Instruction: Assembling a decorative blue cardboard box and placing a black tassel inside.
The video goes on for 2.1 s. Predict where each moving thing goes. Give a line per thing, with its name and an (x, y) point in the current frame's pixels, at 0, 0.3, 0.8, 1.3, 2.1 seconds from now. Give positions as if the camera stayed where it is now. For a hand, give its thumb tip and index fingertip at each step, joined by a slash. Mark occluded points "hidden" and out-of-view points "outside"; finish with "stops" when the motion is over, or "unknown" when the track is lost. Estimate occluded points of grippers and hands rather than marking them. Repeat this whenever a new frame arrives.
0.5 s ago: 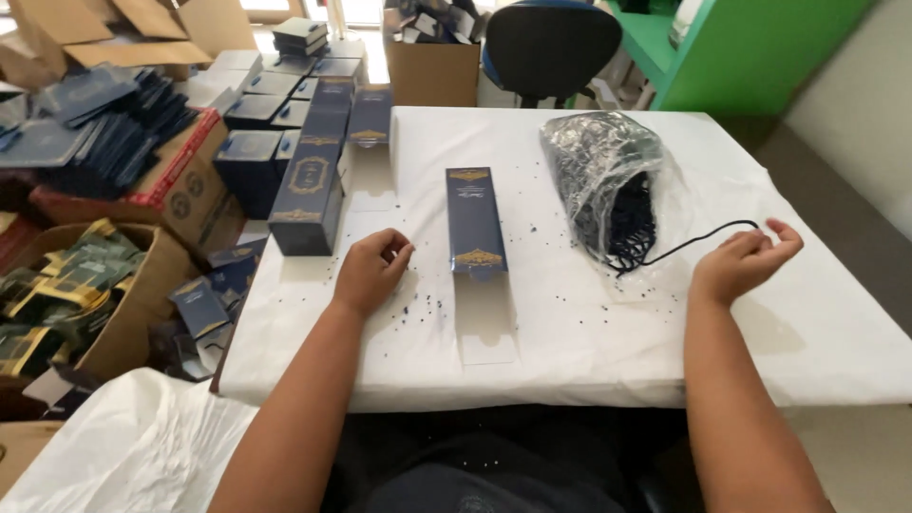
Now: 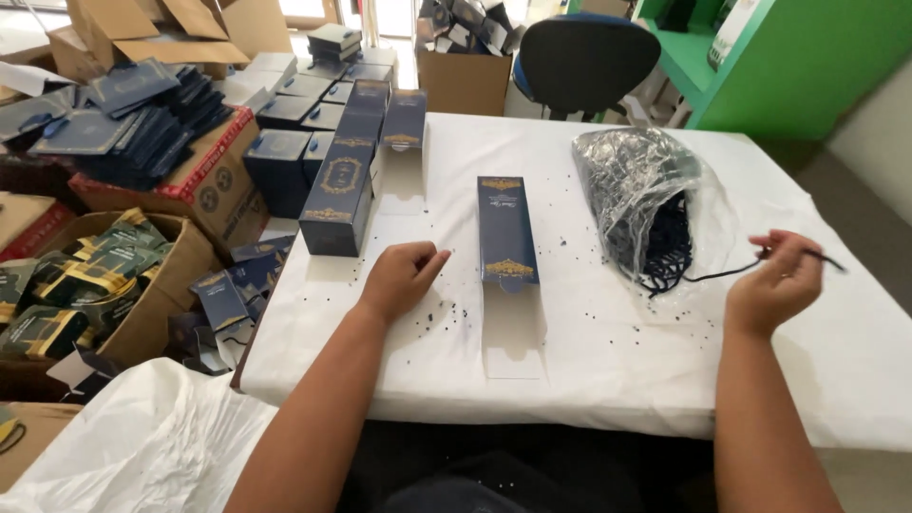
black cord: (752, 264) (785, 260) (673, 334) (683, 344) (635, 326)
left hand: (446, 255)/(422, 277) (459, 267)/(428, 285) (454, 269)/(442, 286) (454, 250)/(437, 277) (571, 337)/(515, 283)
right hand: (802, 242)/(771, 242) (832, 256)/(834, 221) (585, 281)/(585, 298) (583, 286)/(578, 287) (548, 294)/(546, 298)

